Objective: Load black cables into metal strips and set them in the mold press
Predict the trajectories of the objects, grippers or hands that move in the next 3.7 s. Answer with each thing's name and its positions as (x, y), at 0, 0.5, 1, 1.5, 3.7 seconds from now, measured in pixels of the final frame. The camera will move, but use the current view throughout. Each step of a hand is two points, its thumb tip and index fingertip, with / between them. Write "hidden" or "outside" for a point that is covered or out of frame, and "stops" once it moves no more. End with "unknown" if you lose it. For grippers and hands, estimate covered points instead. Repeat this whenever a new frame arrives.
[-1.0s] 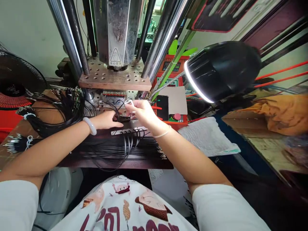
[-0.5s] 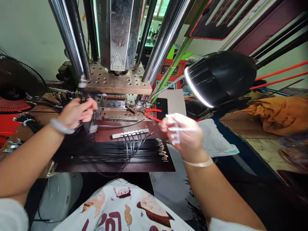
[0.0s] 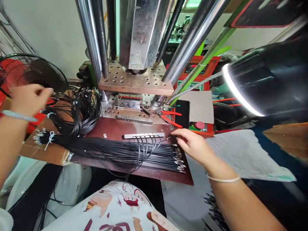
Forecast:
slotted metal strip: (144, 135) (138, 133) (130, 96) hidden (93, 122)
small bunch of black cables with connectors: (144, 150) (144, 150) (125, 112) (123, 110) (124, 118)
small bunch of looped black cables: (72, 103) (82, 105) hidden hidden hidden
left hand: (53, 93)/(52, 97) (87, 95)/(79, 95) unknown
right hand: (176, 138)/(169, 136) (153, 135)/(154, 135) (147, 100)/(143, 99) (139, 104)/(133, 98) (65, 178)/(70, 178)

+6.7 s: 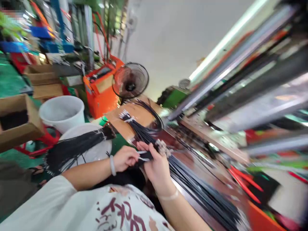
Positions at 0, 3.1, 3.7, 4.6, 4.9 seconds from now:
small bunch of looped black cables: (150, 112) (150, 112) (157, 115) (149, 121) (159, 124)
left hand: (141, 157)/(137, 161) (166, 129)/(167, 130) (161, 100)/(156, 104) (148, 116)/(146, 113) (162, 120)/(159, 116)

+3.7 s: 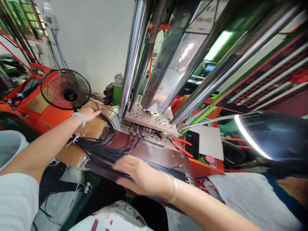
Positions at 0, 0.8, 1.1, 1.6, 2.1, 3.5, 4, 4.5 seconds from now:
slotted metal strip: (143, 128) (143, 128) (143, 128) (143, 128) (143, 128) (143, 128) (149, 118) (153, 125)
slotted metal strip: (147, 141) (147, 141) (149, 145) (151, 149) (157, 150) stops
small bunch of black cables with connectors: (141, 137) (141, 137) (141, 137) (141, 137) (141, 137) (141, 137) (139, 134) (145, 143)
small bunch of looped black cables: (107, 122) (104, 129) (112, 130) (104, 123) stops
left hand: (99, 109)/(96, 115) (99, 127)/(96, 124) (110, 127)/(107, 123) (151, 178)/(152, 160) (150, 179)/(151, 161) unknown
right hand: (116, 181)/(111, 171) (93, 165)/(99, 142) (134, 140)/(134, 140) (164, 154)/(163, 151) (172, 184)/(177, 171) unknown

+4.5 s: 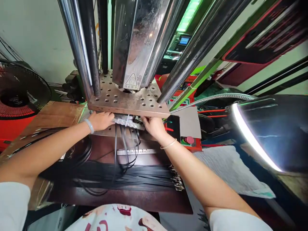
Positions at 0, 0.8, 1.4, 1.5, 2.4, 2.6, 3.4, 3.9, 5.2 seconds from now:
slotted metal strip: (129, 123) (135, 135) (139, 139) (139, 133) hidden hidden (139, 138) stops
small bunch of black cables with connectors: (126, 141) (129, 146) (127, 139) (129, 139) (123, 144) (132, 151) (134, 151) (132, 153) (133, 153)
left hand: (115, 116)/(111, 118) (115, 128)/(119, 133) (138, 121)/(142, 128) (140, 126)/(144, 131) (139, 153)/(136, 158) (143, 161)/(138, 172) (145, 163)/(144, 168) (145, 162)/(140, 168) (135, 151)/(134, 152)

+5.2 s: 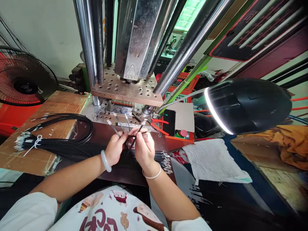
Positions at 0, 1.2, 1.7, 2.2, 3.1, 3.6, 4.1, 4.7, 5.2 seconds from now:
small bunch of black cables with connectors: (128, 135) (136, 136) (161, 147) (162, 157) (128, 140) (128, 141) (116, 137) (122, 149) (117, 152)
red-handled cutters: (158, 125) (158, 125) (158, 125) (158, 125) (155, 124) (143, 149) (176, 149) (153, 136) (140, 153)
left hand: (130, 131)/(130, 134) (139, 130)/(131, 130) (127, 125)/(125, 126) unknown
right hand: (140, 132)/(136, 134) (144, 127)/(143, 131) (168, 137)/(157, 143) (169, 148)/(167, 150) (165, 123)/(163, 122) (140, 160)/(140, 151) (152, 158)/(159, 143) (139, 140)/(140, 137) (140, 153)/(140, 135)

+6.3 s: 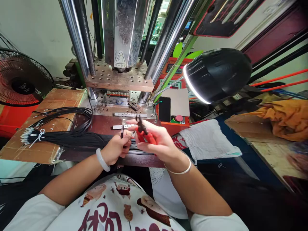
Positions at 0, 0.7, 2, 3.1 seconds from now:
red-handled cutters: (144, 133) (140, 137) (139, 141) (144, 139)
left hand: (137, 134)/(130, 140) (124, 130)/(124, 135) (129, 131)/(124, 135) (131, 128)/(131, 136)
right hand: (138, 144)/(130, 132) (138, 137)/(137, 121) (140, 142)/(136, 131) (144, 139)/(146, 120)

